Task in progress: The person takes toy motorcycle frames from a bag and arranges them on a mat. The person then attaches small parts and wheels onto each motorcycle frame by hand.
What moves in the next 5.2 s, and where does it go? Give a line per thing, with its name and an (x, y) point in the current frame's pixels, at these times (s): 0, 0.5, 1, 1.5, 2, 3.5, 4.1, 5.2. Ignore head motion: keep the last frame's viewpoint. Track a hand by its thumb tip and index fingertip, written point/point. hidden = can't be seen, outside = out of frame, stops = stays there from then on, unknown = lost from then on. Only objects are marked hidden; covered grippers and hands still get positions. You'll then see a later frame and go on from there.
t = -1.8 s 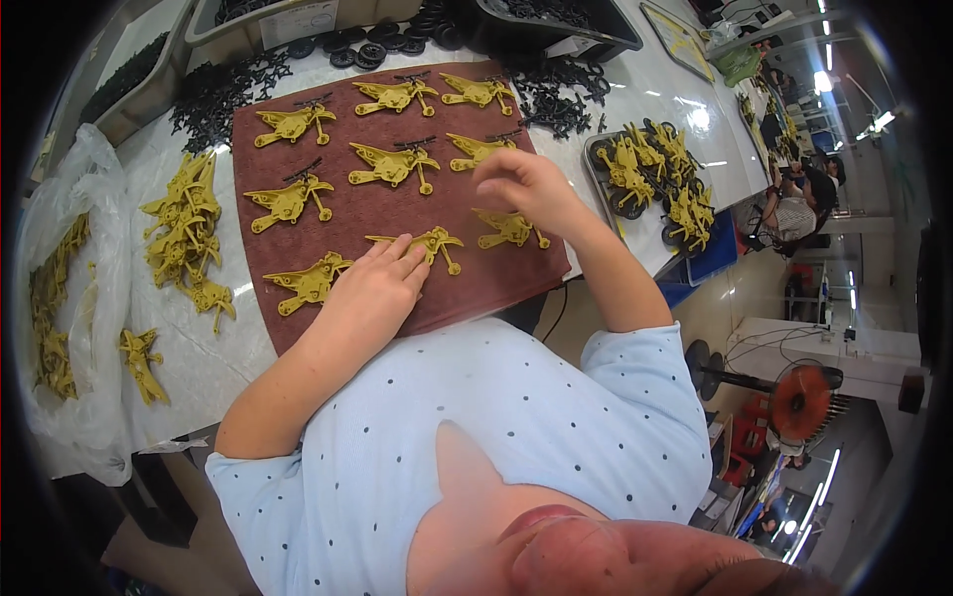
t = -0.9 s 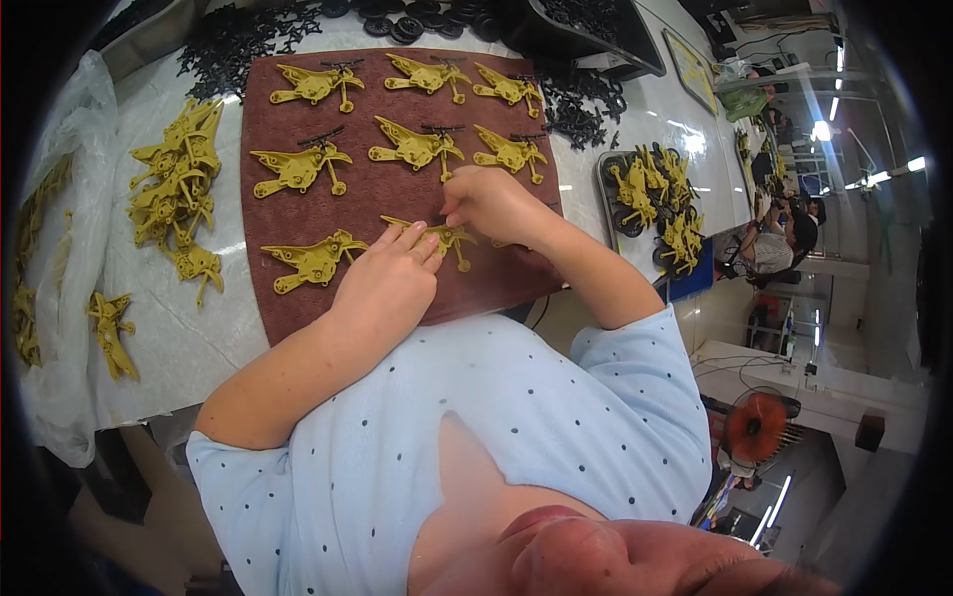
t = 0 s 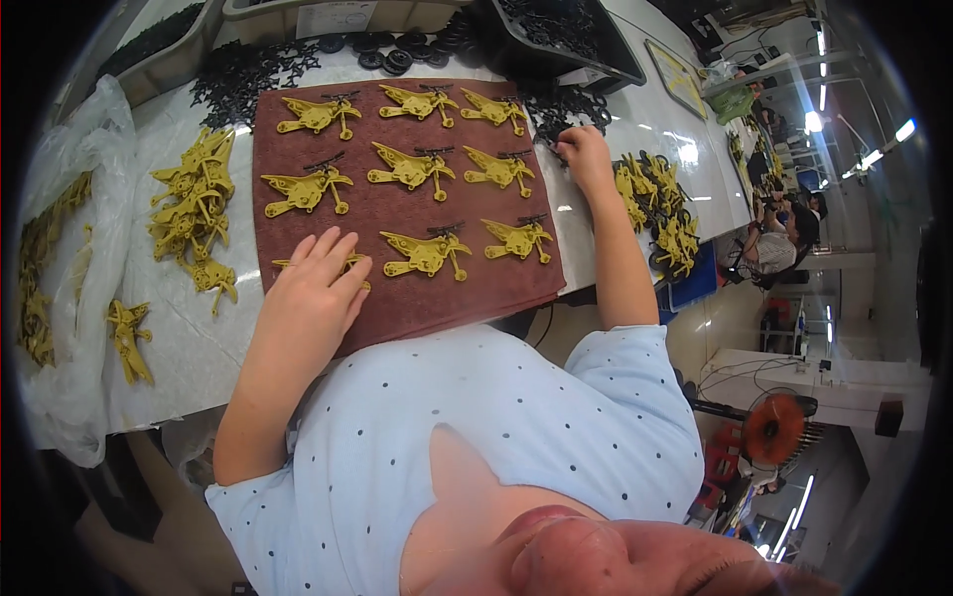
black toy handlebar: (560, 146) (562, 132) (355, 224) (349, 238) (344, 245) hidden hidden hidden
black toy wheel: hidden hidden hidden hidden hidden (393, 67) (355, 85) (348, 130)
left hand: (356, 294)/(365, 261) (310, 304)/(313, 277) (337, 320)/(339, 284) (338, 321)/(341, 282) (339, 321)/(342, 286) (345, 48)/(351, 46) (316, 63)/(323, 48) (286, 145)/(288, 117)
right hand: (560, 145)/(562, 137) (567, 128)/(560, 122) (372, 228)/(360, 218) (357, 239)/(358, 230) (348, 247)/(350, 233) (401, 77)/(390, 56) (363, 90)/(366, 84) (372, 94)/(385, 88)

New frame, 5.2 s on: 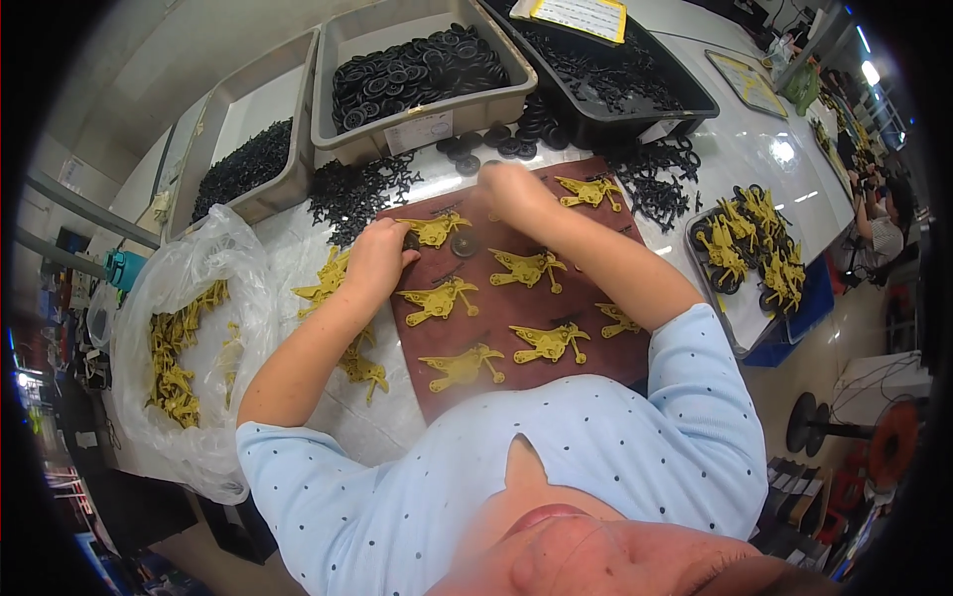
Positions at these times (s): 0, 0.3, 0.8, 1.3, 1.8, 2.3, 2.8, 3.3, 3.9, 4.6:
black toy wheel: hidden hidden (444, 137) (489, 216) stops
black toy wheel: hidden (492, 172) (490, 164) (551, 215) stops
black toy wheel: hidden hidden hidden hidden hidden (471, 139) hidden hidden hidden (568, 204)
black toy wheel: hidden hidden hidden hidden hidden (493, 138) (603, 175) (614, 205) stops
left hand: (412, 254)/(408, 229) (433, 175)/(433, 165) (433, 142)/(438, 135) (485, 212)/(486, 199) (494, 221)/(490, 202) (473, 153)/(454, 141) (553, 184)/(553, 153) (570, 212)/(570, 187) (571, 217)/(579, 189) (566, 211)/(564, 197)
right hand: (478, 197)/(488, 188) (492, 171)/(503, 161) (488, 177)/(492, 156) (556, 227)/(549, 204) (551, 211)/(551, 195) (494, 143)/(504, 132) (605, 191)/(605, 160) (610, 220)/(616, 196) (610, 215)/(618, 195) (607, 210)/(623, 198)

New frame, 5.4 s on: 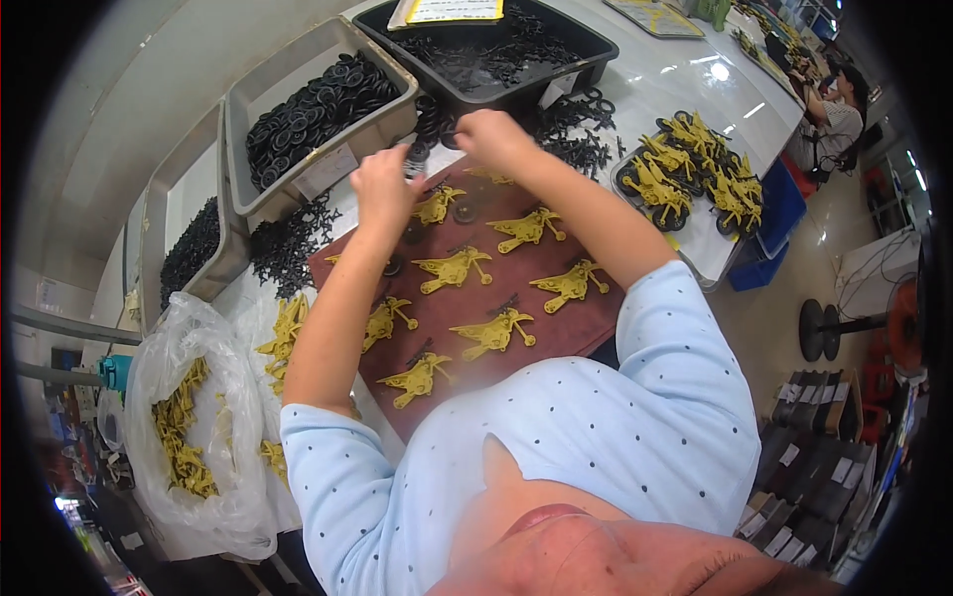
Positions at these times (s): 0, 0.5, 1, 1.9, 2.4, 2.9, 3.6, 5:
black toy wheel: (414, 168) (501, 246) stops
black toy wheel: (453, 140) (561, 233) (559, 237) hidden hidden (561, 232) stops
black toy wheel: hidden (372, 189) (372, 189) (371, 188) (385, 226) (422, 288) (424, 288) hidden
black toy wheel: hidden hidden hidden (439, 153) (423, 188) (490, 274) (485, 283) hidden
left hand: (424, 179)/(410, 152) (507, 264)/(503, 235) (504, 265)/(500, 242) (369, 191)/(368, 185) (392, 243)/(382, 210) (427, 304)/(416, 275) (431, 297)/(417, 280) (373, 352)/(355, 325)
right hand: (464, 137)/(466, 137) (568, 227)/(566, 224) (567, 233)/(566, 227) (445, 166)/(440, 158) (436, 201)/(426, 181) (504, 286)/(487, 267) (497, 286)/(485, 271) (427, 329)/(397, 317)

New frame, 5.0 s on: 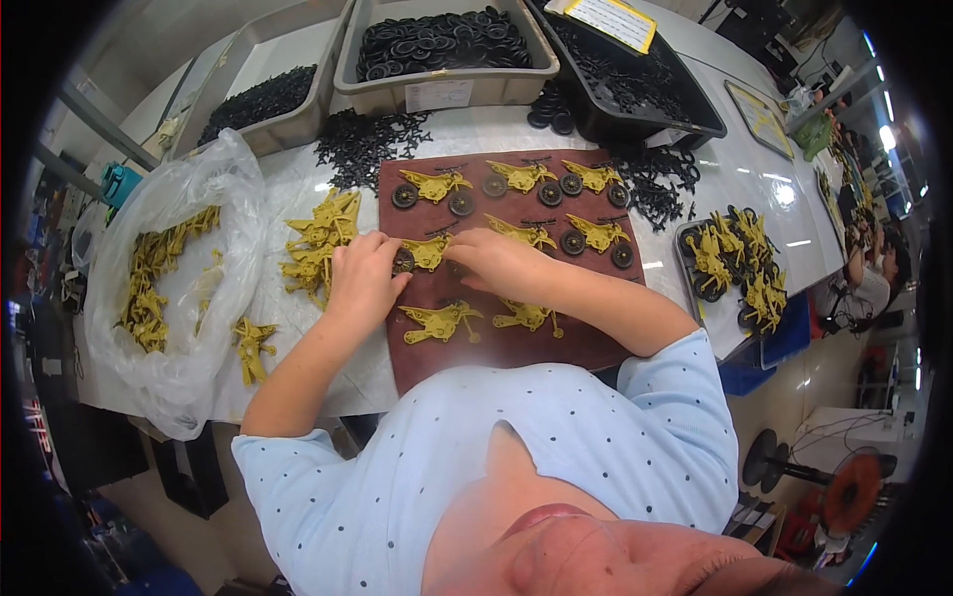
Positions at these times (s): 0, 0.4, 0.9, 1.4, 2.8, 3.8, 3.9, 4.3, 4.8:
black toy wheel: hidden hidden hidden hidden (556, 112) (473, 336) stops
left hand: (404, 280)/(400, 245) (401, 288)/(397, 255) (401, 285)/(398, 257) (395, 266)/(386, 242) (511, 147)/(523, 139) (403, 327)/(401, 314) (407, 330)/(403, 318) (410, 333)/(403, 320) (420, 353)/(401, 325)
right hand: (469, 281)/(447, 257) (468, 285)/(448, 264) (466, 277)/(450, 251) (524, 125)/(550, 94) (550, 126)/(560, 101) (479, 357)/(469, 329) (481, 356)/(471, 328) (483, 352)/(475, 326) (484, 350)/(478, 322)

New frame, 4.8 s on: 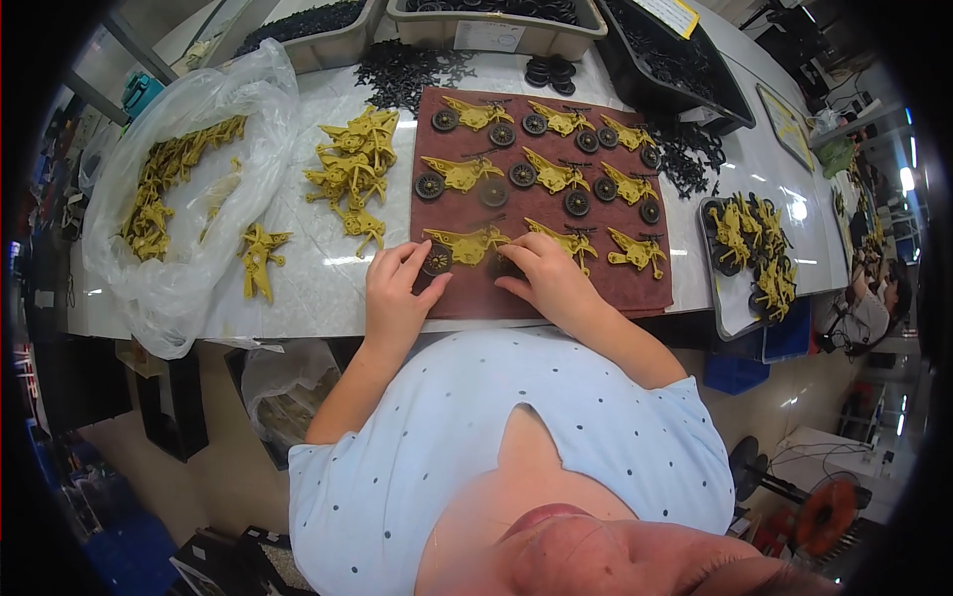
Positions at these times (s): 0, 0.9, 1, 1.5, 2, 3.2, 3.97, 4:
black toy wheel: hidden hidden hidden hidden (563, 74) (570, 280) (565, 276) (561, 274)
left hand: (441, 277)/(426, 244) (442, 278)/(431, 247) (441, 279)/(430, 247) (424, 284)/(418, 249) (453, 155)/(447, 145) (522, 237)/(531, 224) (504, 270)/(524, 241) (504, 269)/(524, 241)
right hand: (507, 282)/(506, 251) (507, 281)/(505, 250) (505, 284)/(502, 253) (495, 284)/(492, 255) (559, 91)/(565, 81) (588, 278)/(592, 267) stops

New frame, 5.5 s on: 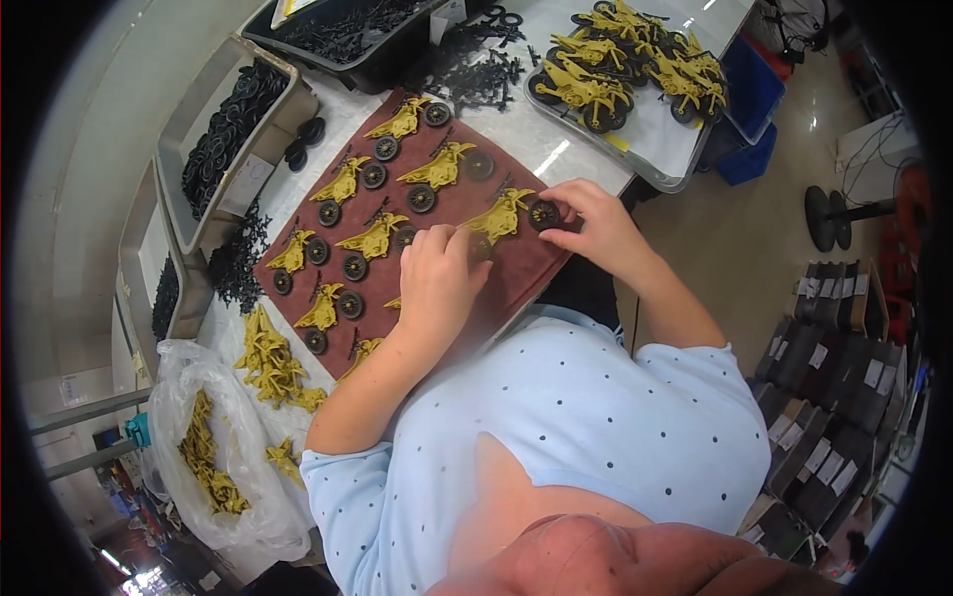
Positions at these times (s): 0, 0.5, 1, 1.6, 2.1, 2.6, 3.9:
handful of small black plastic parts: hidden hidden hidden (222, 265) (220, 262) (221, 262) (315, 308)
left hand: (482, 267)/(469, 232) (489, 269)/(473, 239) (492, 269)/(476, 238) (280, 241)/(270, 227) (244, 257)/(234, 249) (251, 244)/(224, 250) (296, 276)/(322, 245)
right hand: (547, 239)/(541, 198) (540, 232)/(539, 195) (544, 237)/(549, 202) (546, 171)/(546, 159) (549, 164)/(547, 157) (552, 159)/(551, 155) (477, 223)/(462, 211)

